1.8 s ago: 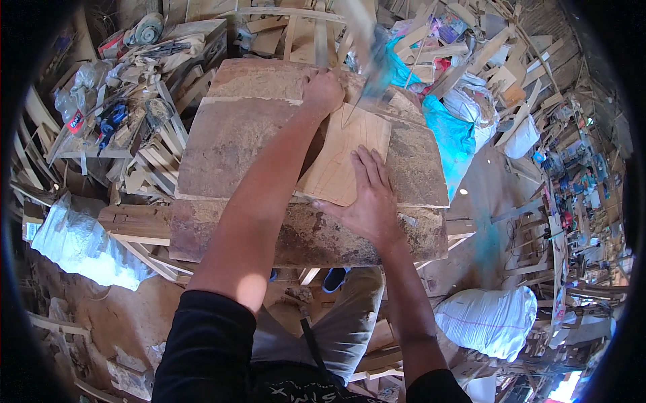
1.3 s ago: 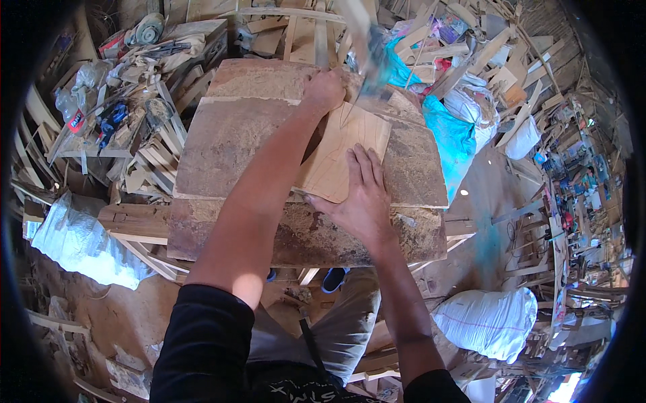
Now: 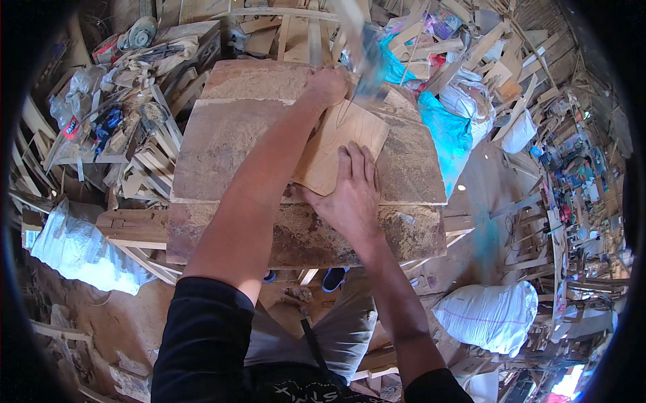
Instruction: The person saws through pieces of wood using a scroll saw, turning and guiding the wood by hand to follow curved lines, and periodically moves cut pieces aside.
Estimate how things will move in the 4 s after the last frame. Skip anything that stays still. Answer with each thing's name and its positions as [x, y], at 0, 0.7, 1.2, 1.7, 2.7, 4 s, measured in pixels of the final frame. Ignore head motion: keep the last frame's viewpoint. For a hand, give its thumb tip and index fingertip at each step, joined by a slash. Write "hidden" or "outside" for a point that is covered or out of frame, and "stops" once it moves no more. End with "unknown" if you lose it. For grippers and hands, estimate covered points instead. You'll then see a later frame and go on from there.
left hand: [341, 85]/[337, 77] [341, 86]/[340, 79] [341, 86]/[339, 82] [337, 85]/[332, 82] [328, 80]/[321, 81] [325, 75]/[313, 76]
right hand: [303, 189]/[345, 148] [302, 185]/[343, 146] [298, 172]/[337, 144] [310, 168]/[351, 141] [343, 174]/[364, 136] [349, 162]/[361, 129]

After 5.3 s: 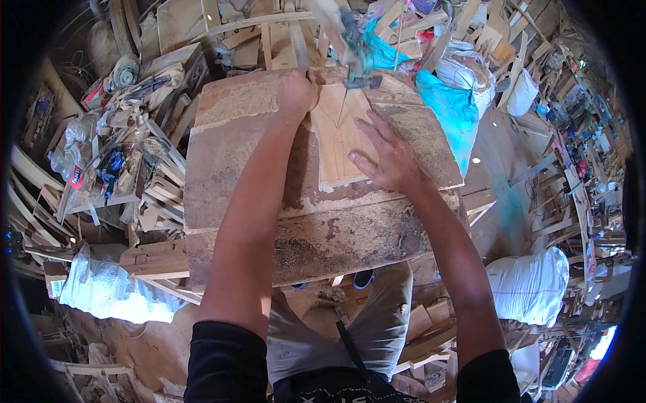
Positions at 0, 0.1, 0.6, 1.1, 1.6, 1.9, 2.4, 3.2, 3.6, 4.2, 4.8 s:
light wooden board with curved edge: [341, 136] [342, 135] [339, 134] [339, 130] [341, 133] [340, 130] [338, 128] [338, 127] [337, 126] [338, 121] [336, 119]
left hand: [312, 75]/[306, 76] [313, 74]/[307, 75] [331, 85]/[324, 79] [321, 86]/[315, 81] [325, 97]/[324, 84] [316, 93]/[314, 85] [314, 89]/[317, 80] [317, 84]/[320, 75] [317, 82]/[320, 75] [317, 76]/[320, 69] [313, 76]/[319, 67]
right hand: [355, 156]/[361, 120] [355, 155]/[362, 119] [358, 137]/[372, 120] [357, 133]/[367, 114] [356, 125]/[359, 103] [357, 123]/[356, 102] [358, 121]/[356, 103] stops

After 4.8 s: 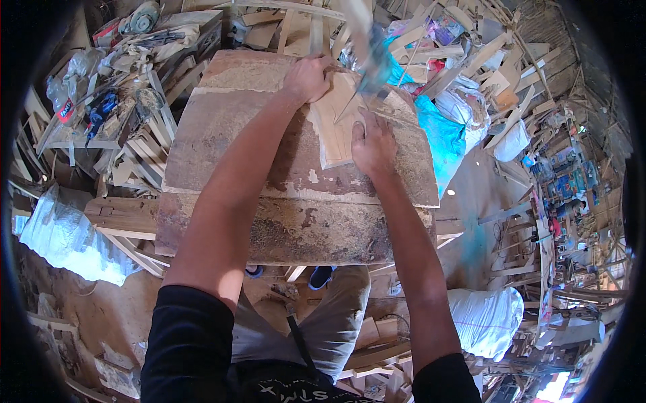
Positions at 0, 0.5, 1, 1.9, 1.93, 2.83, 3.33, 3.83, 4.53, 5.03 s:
light wooden board with curved edge: [334, 118] [333, 118] [332, 117] [332, 113] [332, 113] [333, 110] [331, 111] [332, 111] [335, 105] [335, 104]
left hand: [324, 72]/[333, 65] [325, 71]/[330, 63] [323, 71]/[327, 60] [324, 69]/[329, 58] [324, 69]/[329, 58] [325, 84]/[311, 64] [324, 92]/[315, 77] [326, 93]/[316, 76] stops
right hand: [358, 126]/[362, 110] [359, 124]/[363, 110] [359, 123]/[363, 110] [360, 121]/[364, 108] [359, 121]/[364, 107] [356, 122]/[366, 111] [357, 117]/[364, 101] stops

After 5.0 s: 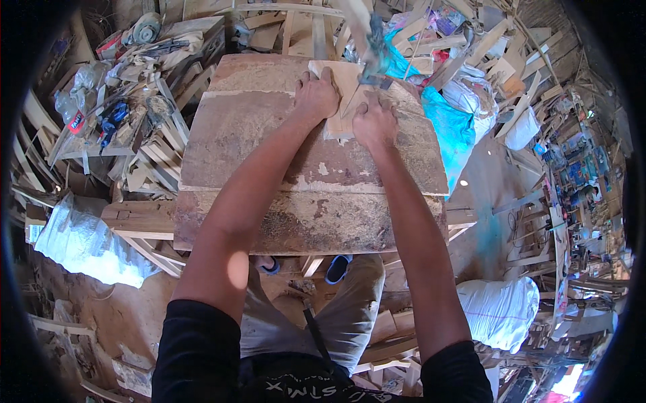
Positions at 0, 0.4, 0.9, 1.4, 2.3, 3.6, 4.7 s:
light wooden board with curved edge: [341, 100] [342, 99] [340, 98] [340, 98] [341, 95] [335, 94] [291, 159]
left hand: [335, 87]/[324, 73] [335, 86]/[326, 74] [333, 87]/[325, 73] [336, 81]/[327, 72] [338, 78]/[330, 67] [337, 77]/[332, 67] [246, 174]/[257, 149]
right hand: [363, 108]/[371, 95] [364, 105]/[372, 93] [363, 105]/[372, 91] [364, 103]/[369, 94] [364, 102]/[371, 93] [363, 101]/[373, 92] [268, 180]/[270, 165]

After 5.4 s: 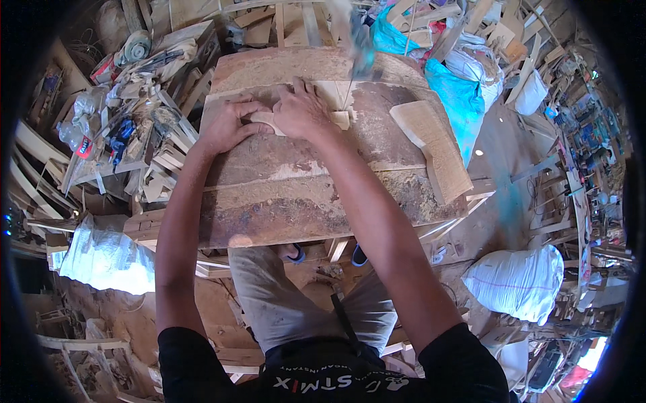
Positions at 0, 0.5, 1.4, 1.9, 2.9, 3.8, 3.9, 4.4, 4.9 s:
light wooden board with curved edge: [295, 121] [297, 118] [297, 116] [297, 113] [297, 109] [295, 108] [295, 107] [294, 105] [289, 108]
right hand: [278, 102]/[282, 87] [279, 100]/[283, 84] [275, 100]/[281, 80] [278, 99]/[282, 75] [278, 99]/[280, 75] [279, 99]/[280, 76] [278, 99]/[280, 75] [275, 100]/[278, 74] [270, 96]/[274, 76]

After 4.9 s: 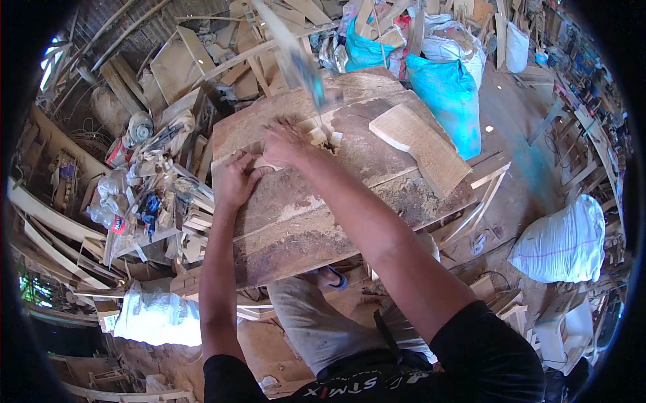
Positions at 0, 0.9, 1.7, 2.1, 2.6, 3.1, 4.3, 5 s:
light wooden board with curved edge: [285, 153] [296, 172] [290, 159] stops
left hand: [269, 170]/[260, 156] [271, 196]/[260, 181] [272, 176]/[261, 160] [271, 174]/[262, 159] [271, 174]/[262, 162] [271, 176]/[261, 161] [271, 181]/[263, 165] [273, 181]/[262, 166]
right hand: [266, 148]/[265, 128] [268, 168]/[277, 158] [266, 153]/[270, 130] [266, 148]/[272, 127] [267, 148]/[271, 126] [268, 151]/[268, 128] [268, 155]/[267, 130] [267, 157]/[267, 133]

